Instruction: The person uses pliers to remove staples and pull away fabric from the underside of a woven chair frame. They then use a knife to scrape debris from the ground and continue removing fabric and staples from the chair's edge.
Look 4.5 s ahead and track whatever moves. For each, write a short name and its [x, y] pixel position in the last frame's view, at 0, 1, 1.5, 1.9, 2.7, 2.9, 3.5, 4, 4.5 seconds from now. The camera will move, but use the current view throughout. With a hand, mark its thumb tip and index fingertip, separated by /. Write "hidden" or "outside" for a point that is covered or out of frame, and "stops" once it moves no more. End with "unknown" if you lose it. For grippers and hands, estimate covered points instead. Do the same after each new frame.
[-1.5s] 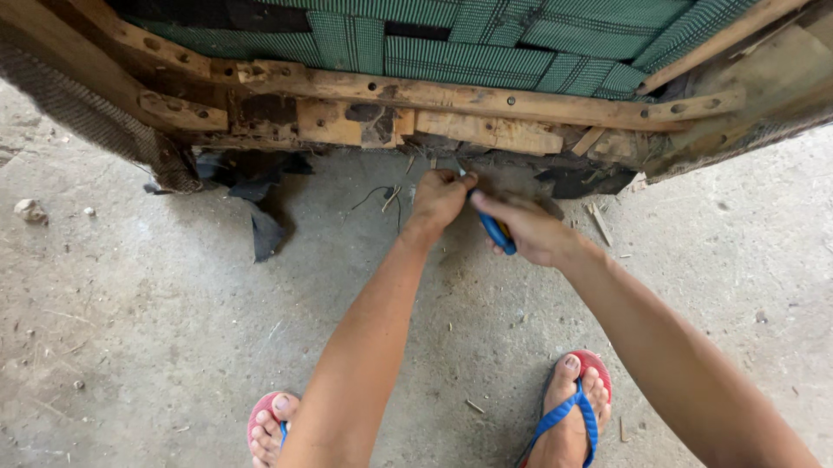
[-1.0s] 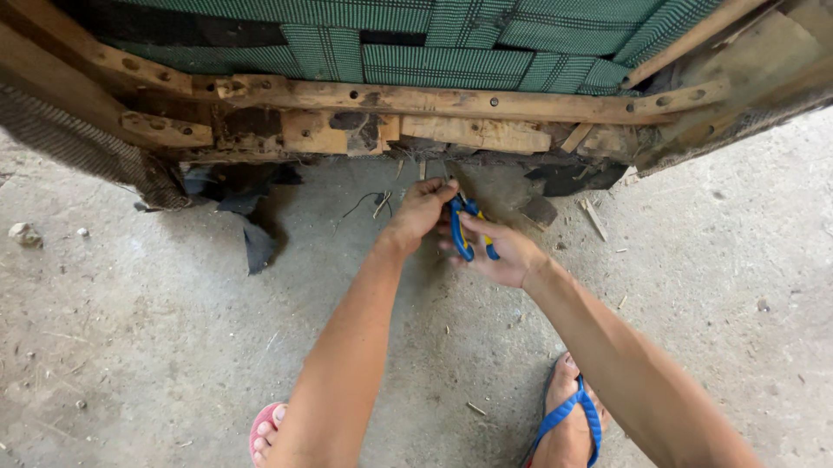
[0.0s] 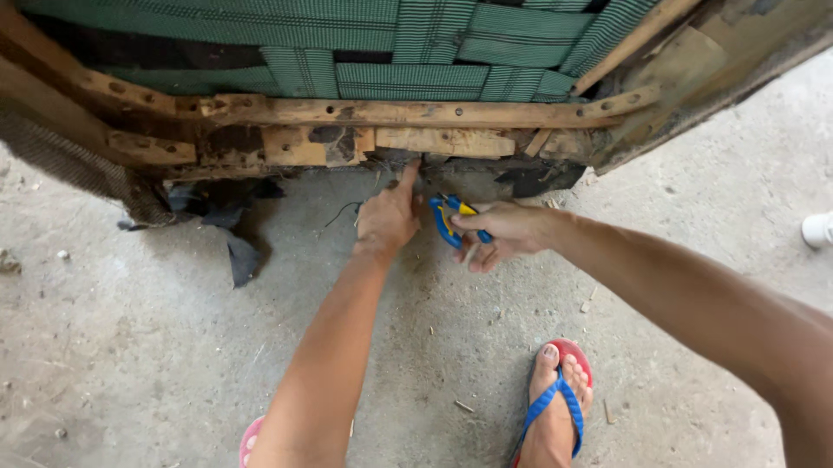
blue and yellow long-nose pliers: [452, 214] [454, 202] [422, 246] [448, 228] [490, 219] [529, 206] [506, 227] [496, 237] [492, 240]
left hand: [416, 208]/[412, 160] [423, 189]/[413, 176] [428, 210]/[416, 194] [433, 194]/[439, 196] [411, 203]/[397, 175] [392, 193]/[368, 147] [369, 190]/[351, 140] [337, 174]/[328, 136] [327, 153]/[317, 131]
right hand: [460, 223]/[465, 234] [457, 210]/[467, 206] [431, 244]/[424, 252] [440, 221]/[425, 238] [494, 230]/[485, 232] [533, 223]/[536, 224] [510, 235]/[505, 237] [496, 247]/[502, 248] [491, 249]/[497, 250]

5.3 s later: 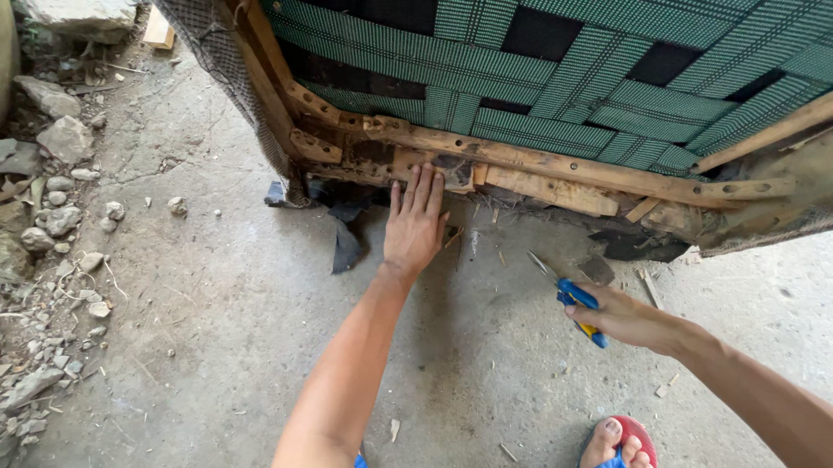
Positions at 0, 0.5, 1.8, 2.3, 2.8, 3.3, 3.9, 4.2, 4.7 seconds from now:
blue and yellow long-nose pliers: [573, 298] [551, 296] [566, 306] stops
left hand: [445, 213]/[437, 174] [489, 224]/[483, 180] [520, 180]/[543, 151] [525, 181]/[539, 151] stops
right hand: [565, 313]/[571, 311] [555, 327]/[557, 281] [575, 175]/[576, 164] [570, 175]/[572, 167] [623, 199]/[623, 187] [726, 213]/[724, 190] [730, 221]/[721, 202] [723, 218]/[731, 206] [719, 195]/[753, 191]

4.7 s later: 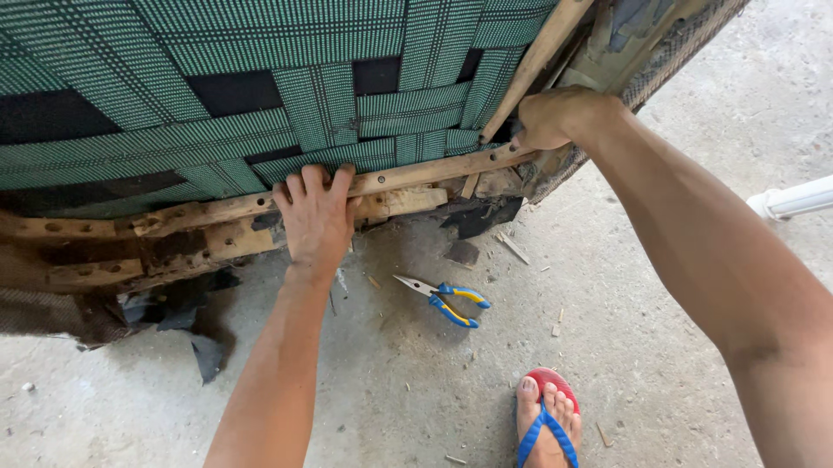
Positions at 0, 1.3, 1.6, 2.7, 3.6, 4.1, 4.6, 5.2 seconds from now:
left hand: [355, 201]/[349, 170] [363, 203]/[365, 182] [360, 202]/[370, 181] [364, 204]/[358, 181] [348, 202]/[346, 174] stops
right hand: [517, 146]/[542, 131] [572, 135]/[568, 136] [590, 135]/[584, 133] [551, 125]/[555, 96] [495, 120]/[505, 111] [501, 103]/[522, 69] outside outside

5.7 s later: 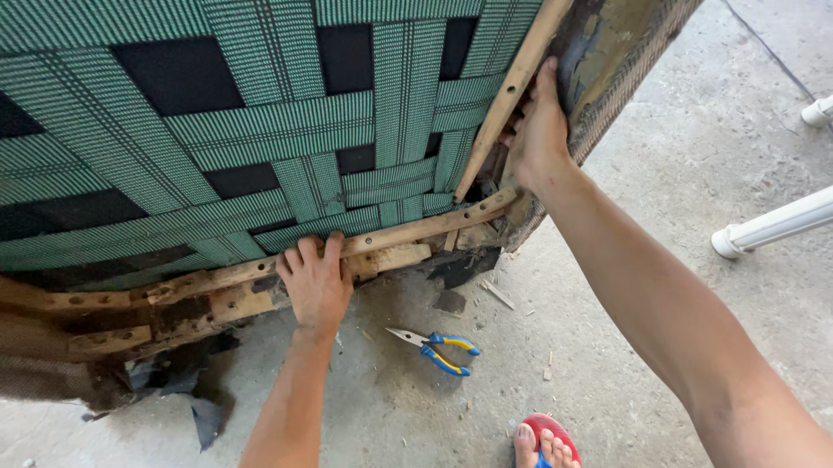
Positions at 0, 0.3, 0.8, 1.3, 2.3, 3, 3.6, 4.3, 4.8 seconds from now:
right hand: [552, 63]/[522, 73] [545, 64]/[517, 75] [511, 81]/[509, 72] [497, 87]/[503, 75] [499, 87]/[512, 71] stops

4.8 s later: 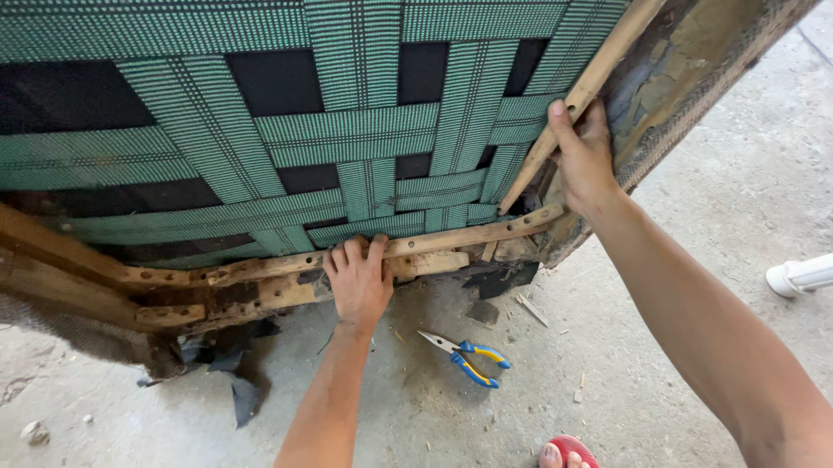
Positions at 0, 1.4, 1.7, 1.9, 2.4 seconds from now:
left hand: [385, 263]/[380, 235] [386, 264]/[381, 236] [380, 278]/[374, 241] [280, 294]/[279, 258] outside
right hand: [556, 105]/[570, 87] [564, 118]/[574, 99] [549, 118]/[552, 107] unknown

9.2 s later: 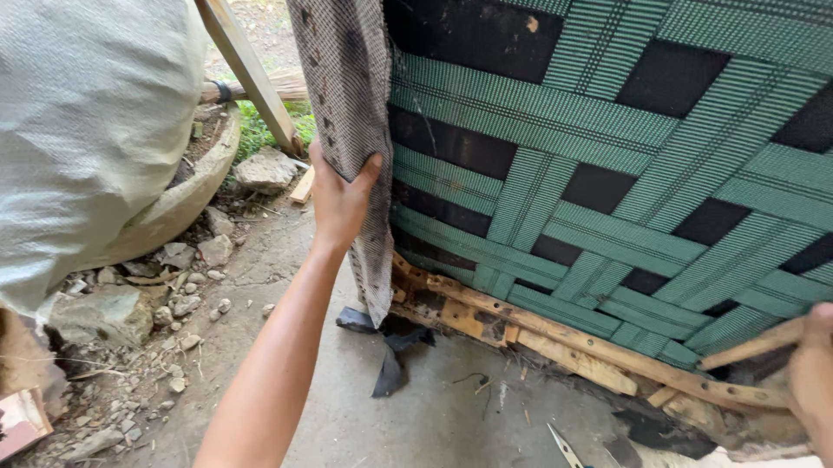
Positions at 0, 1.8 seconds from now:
left hand: [377, 158]/[332, 129] [384, 101]/[302, 53]

